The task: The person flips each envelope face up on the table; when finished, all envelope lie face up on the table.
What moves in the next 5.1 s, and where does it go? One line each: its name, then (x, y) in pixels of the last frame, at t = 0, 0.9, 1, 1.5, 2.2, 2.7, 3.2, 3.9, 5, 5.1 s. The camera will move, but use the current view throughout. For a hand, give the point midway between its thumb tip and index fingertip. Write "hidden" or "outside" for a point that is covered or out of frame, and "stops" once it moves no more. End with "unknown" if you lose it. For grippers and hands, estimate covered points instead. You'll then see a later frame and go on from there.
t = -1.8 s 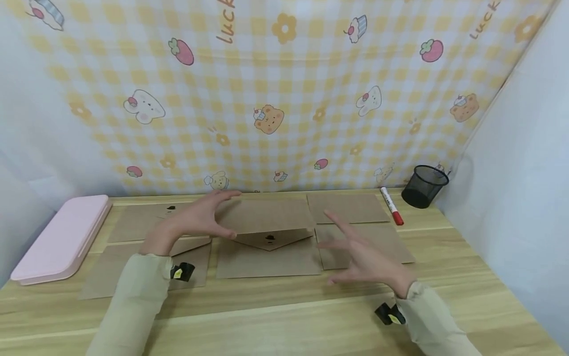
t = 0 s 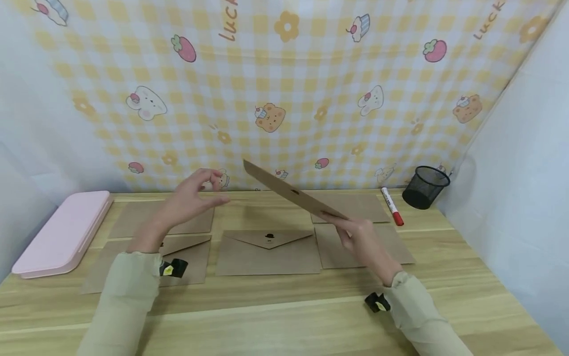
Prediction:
brown paper envelope: (295, 194) (280, 211) (282, 209) (272, 203) (270, 213) (286, 216) stops
left hand: (223, 197) (243, 204) (243, 207) (238, 201) (229, 216) (251, 205) (317, 239) (335, 254) (340, 244) (337, 242)
right hand: (326, 223) (322, 219) (318, 217) (299, 201) (298, 205) (364, 224) (379, 244) (363, 247) stops

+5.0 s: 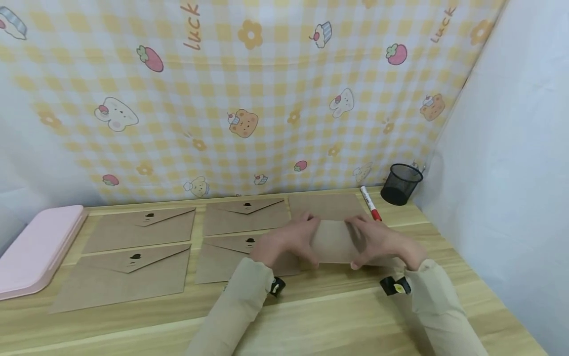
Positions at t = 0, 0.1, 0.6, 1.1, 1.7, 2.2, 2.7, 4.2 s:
brown paper envelope: (336, 241) (332, 242) (306, 223) (307, 226) (313, 236) (316, 230) (321, 224) (343, 245)
left hand: (318, 243) (314, 242) (272, 225) (267, 227) (271, 230) (241, 226) (269, 236) (311, 251)
right hand: (345, 244) (342, 243) (354, 257) (344, 264) (362, 258) (360, 243) (361, 240) (370, 246)

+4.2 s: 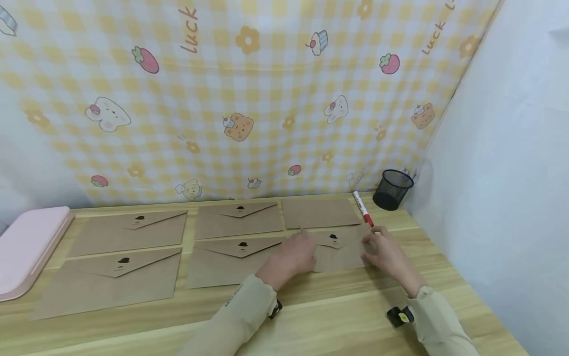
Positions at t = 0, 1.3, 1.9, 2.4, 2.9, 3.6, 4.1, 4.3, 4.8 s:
brown paper envelope: (320, 213) (320, 213) (313, 203) (310, 200) (310, 199) (314, 209) (305, 215) (300, 207) (297, 206)
left hand: (304, 255) (295, 216) (294, 218) (294, 214) (297, 213) (298, 219) (272, 225) (265, 219) (259, 218)
right hand: (362, 250) (343, 214) (328, 212) (321, 213) (322, 211) (330, 221) (341, 231) (349, 235) (335, 234)

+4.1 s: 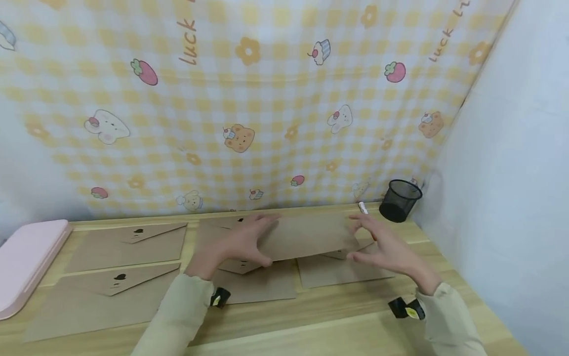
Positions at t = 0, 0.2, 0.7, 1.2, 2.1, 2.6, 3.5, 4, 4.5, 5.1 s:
brown paper envelope: (307, 236) (300, 227) (296, 225) (298, 232) (340, 222) (308, 213) (321, 216) (326, 221) stops
left hand: (273, 238) (266, 233) (260, 232) (263, 236) (261, 220) (249, 217) (284, 224) (290, 229) (293, 232) (307, 257)
right hand: (346, 246) (354, 249) (340, 248) (338, 246) (345, 228) (350, 228) (352, 215) (355, 213) (355, 215) (354, 241)

